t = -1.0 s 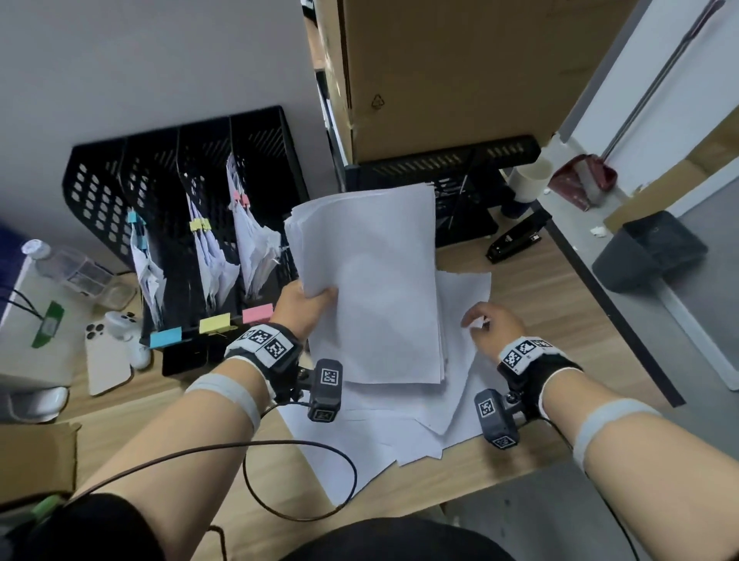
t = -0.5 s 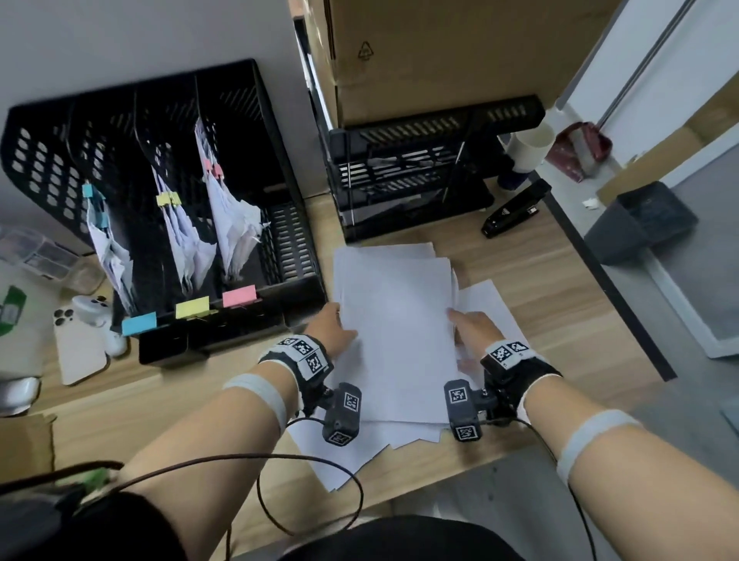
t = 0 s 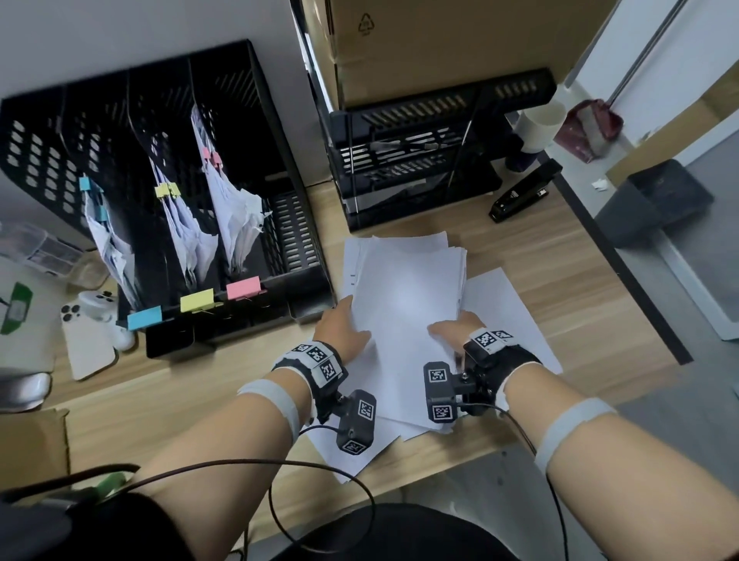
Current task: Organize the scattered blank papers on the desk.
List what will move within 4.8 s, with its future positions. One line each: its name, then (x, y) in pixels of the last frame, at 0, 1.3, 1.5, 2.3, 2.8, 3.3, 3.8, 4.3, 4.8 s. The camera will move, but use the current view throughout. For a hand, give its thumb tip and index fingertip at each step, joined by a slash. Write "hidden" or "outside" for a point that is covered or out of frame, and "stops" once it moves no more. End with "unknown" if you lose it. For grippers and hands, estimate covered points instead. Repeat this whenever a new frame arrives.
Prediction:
stack of blank white papers: (406, 324) (457, 292) (450, 282) (410, 340) (460, 353) (453, 344) (447, 349) (512, 164) (473, 256)
left hand: (366, 331)/(353, 300) (421, 291)/(418, 265) (405, 260)/(401, 245) (360, 338)/(348, 313) (370, 324)/(364, 305) (382, 339)/(374, 323) (406, 335)/(412, 309) (420, 202)/(414, 166) (429, 244)/(422, 226)
right hand: (430, 334)/(444, 326) (502, 320)/(506, 305) (512, 289)/(514, 282) (450, 353)/(468, 351) (509, 388)/(507, 395) (516, 365)/(518, 349) (494, 354)/(538, 315) (580, 225)/(583, 212) (534, 271)/(542, 249)

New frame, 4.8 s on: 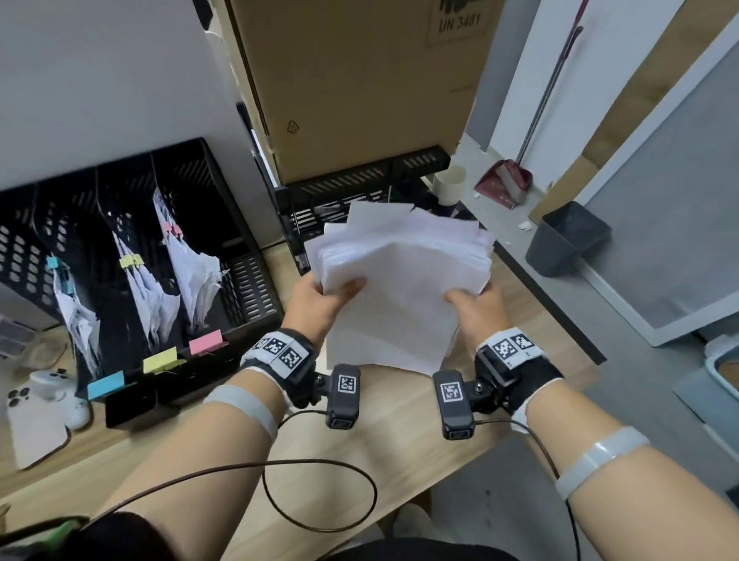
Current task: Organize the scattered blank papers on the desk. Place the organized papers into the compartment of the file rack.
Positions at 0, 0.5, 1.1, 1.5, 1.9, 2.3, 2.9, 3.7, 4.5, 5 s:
stack of blank white papers: (400, 289) (401, 293) (403, 302) (408, 294) (408, 296) (411, 282) (415, 303) (377, 279) (282, 245) (198, 246)
left hand: (362, 283)/(356, 269) (376, 291)/(359, 261) (376, 300)/(367, 273) (382, 285)/(366, 259) (390, 293)/(357, 263) (378, 253)/(370, 235) (382, 288)/(382, 271) (347, 270)/(343, 262) (246, 309)/(230, 285) (193, 299)/(169, 262)
right hand: (448, 296)/(451, 277) (460, 297)/(463, 259) (484, 286)/(471, 269) (487, 285)/(476, 265) (463, 319)/(458, 291) (469, 277)/(459, 245) (462, 313)/(457, 301) (412, 302)/(419, 298) (324, 266)/(322, 277) (247, 269)/(238, 261)

